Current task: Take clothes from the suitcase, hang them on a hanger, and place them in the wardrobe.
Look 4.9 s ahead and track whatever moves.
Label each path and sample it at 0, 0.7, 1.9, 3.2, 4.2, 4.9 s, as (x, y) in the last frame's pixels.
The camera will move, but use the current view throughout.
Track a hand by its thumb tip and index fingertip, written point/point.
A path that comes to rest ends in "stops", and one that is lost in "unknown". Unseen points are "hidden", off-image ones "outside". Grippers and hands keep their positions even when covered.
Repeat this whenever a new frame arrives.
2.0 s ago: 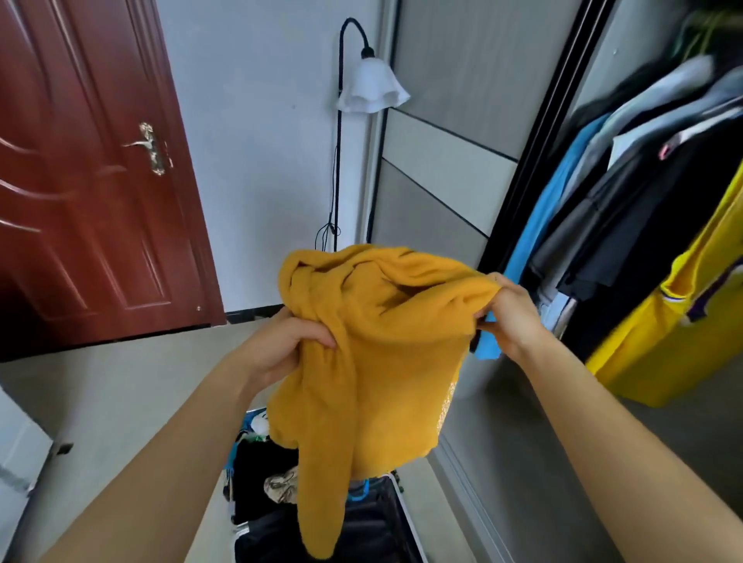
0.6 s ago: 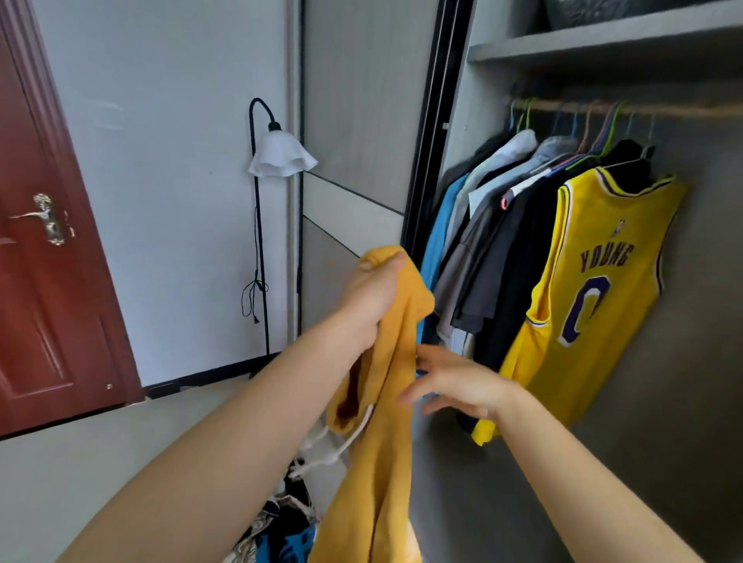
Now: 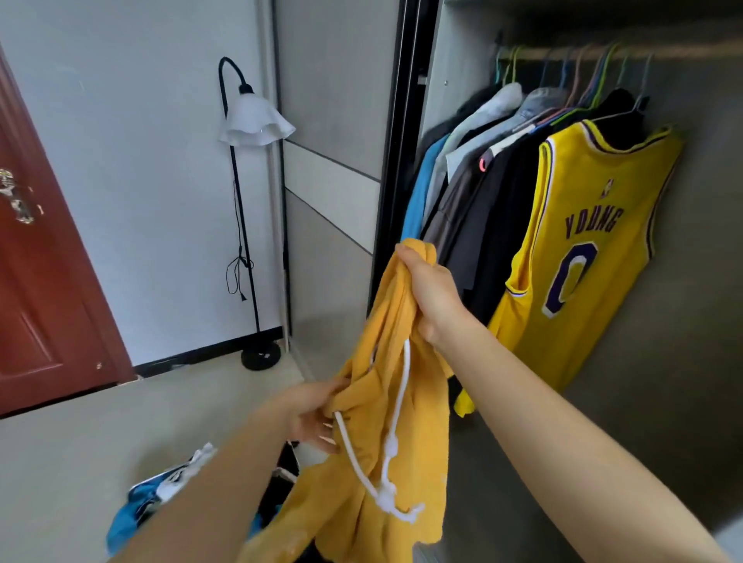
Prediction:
yellow hoodie: (389, 418) (453, 352) (552, 279) (456, 340) (452, 346) (417, 370)
purple hanger: hidden hidden hidden (528, 214) (468, 263) (441, 250)
left hand: (358, 382)/(352, 408) (400, 339)/(399, 322) (562, 160)/(549, 179) (471, 208)/(471, 227) (410, 237)/(404, 231) (392, 275)/(369, 291)
right hand: (393, 246)/(394, 264) (556, 247)/(554, 244) outside (562, 218)/(559, 239) (451, 265)/(471, 285) (444, 267)/(441, 262)

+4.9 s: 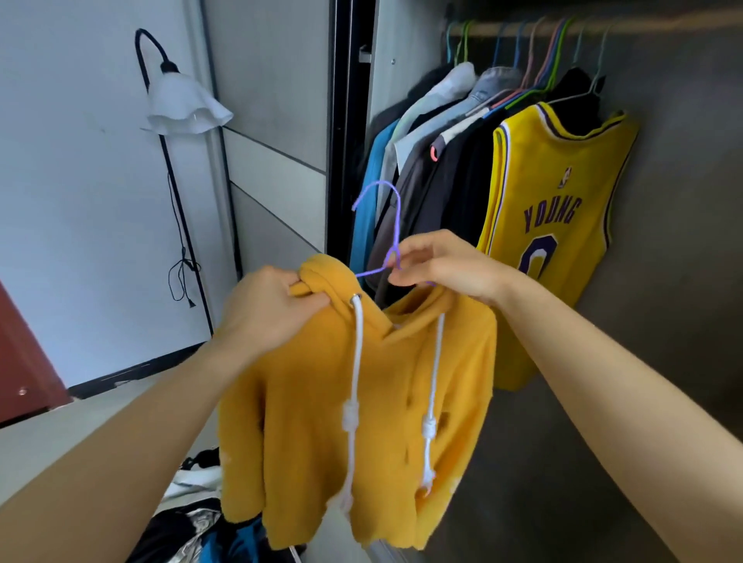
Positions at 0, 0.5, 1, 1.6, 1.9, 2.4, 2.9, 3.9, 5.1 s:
yellow hoodie: (360, 406) (317, 366) (374, 433) (635, 352) (719, 231) (629, 138) (570, 103) (352, 245) (352, 245)
purple hanger: (385, 258) (304, 228) (386, 306) (622, 217) outside (734, 33) (611, 77) hidden hidden
left hand: (328, 289)/(300, 312) (232, 270)/(203, 287) (325, 335)/(336, 310) (522, 262)/(528, 239) (524, 191)/(529, 154) (528, 114)/(521, 107) (510, 123)/(514, 129) (309, 305)/(312, 290) outside/(151, 553)
right hand: (390, 278)/(387, 271) (464, 289)/(454, 274) (375, 303)/(397, 335) (595, 194)/(593, 235) (730, 55)/(715, 74) (694, 40)/(691, 48) (591, 79)/(584, 93) (362, 258)/(370, 242) (197, 521)/(194, 502)

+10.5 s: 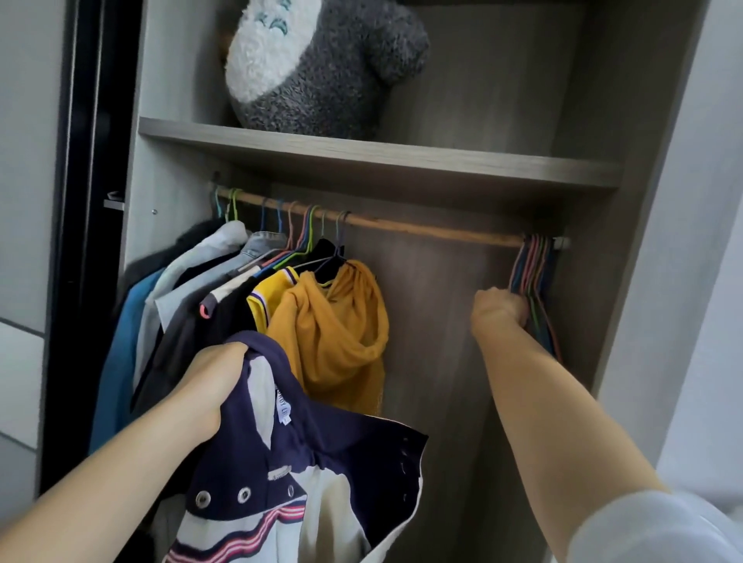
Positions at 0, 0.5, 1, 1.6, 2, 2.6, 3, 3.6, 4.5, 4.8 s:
white and navy jacket: hidden hidden (207, 555) outside outside outside hidden hidden hidden hidden
pink hanger: (517, 279) (486, 305) (424, 345) (283, 522) outside outside outside outside hidden hidden

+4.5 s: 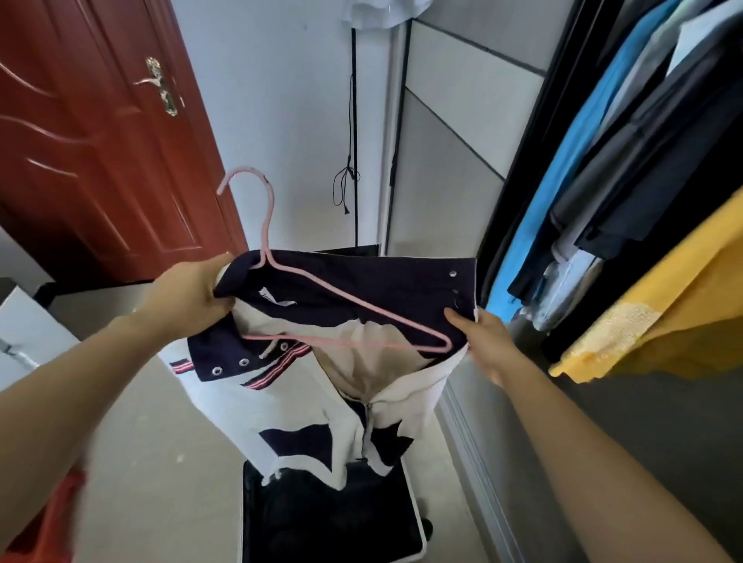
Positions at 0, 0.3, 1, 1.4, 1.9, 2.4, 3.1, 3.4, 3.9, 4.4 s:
white and navy jacket: (331, 366) (341, 349) (311, 351) (336, 337) (469, 380) outside outside outside outside outside
pink hanger: (296, 296) (320, 296) (354, 244) (348, 181) (477, 262) outside hidden outside outside outside
left hand: (230, 296)/(236, 275) (226, 301)/(250, 267) (293, 277)/(276, 269) (298, 215)/(282, 196) (440, 280)/(435, 252) outside outside outside outside outside
right hand: (444, 309)/(443, 309) (468, 257)/(469, 268) (390, 249)/(408, 242) (387, 199)/(386, 200) (486, 317)/(475, 302) outside outside outside outside outside

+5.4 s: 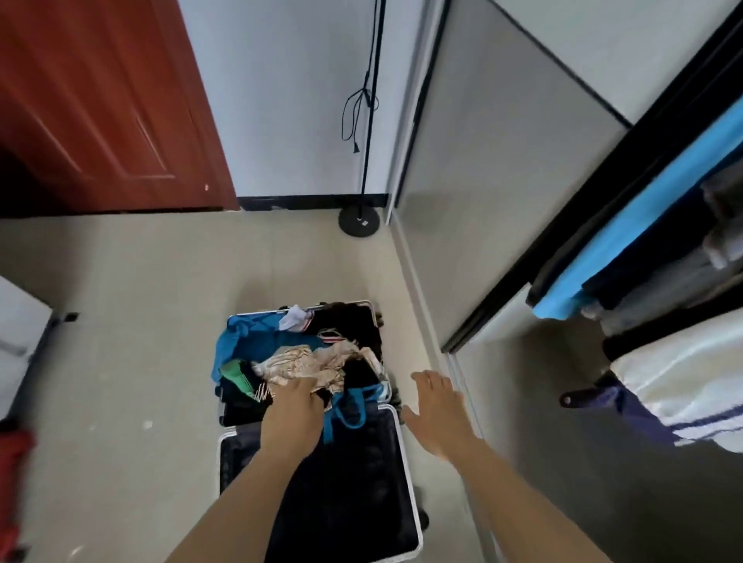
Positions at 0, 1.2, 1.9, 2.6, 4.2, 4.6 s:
beige patterned shirt: (311, 364) (297, 375) (315, 317) (258, 184) outside outside
left hand: (313, 390)/(316, 379) (298, 393)/(279, 367) (273, 280)/(286, 277) (182, 52)/(160, 40) unknown
right hand: (403, 400)/(412, 370) (309, 371)/(305, 371) (329, 270)/(326, 270) outside unknown

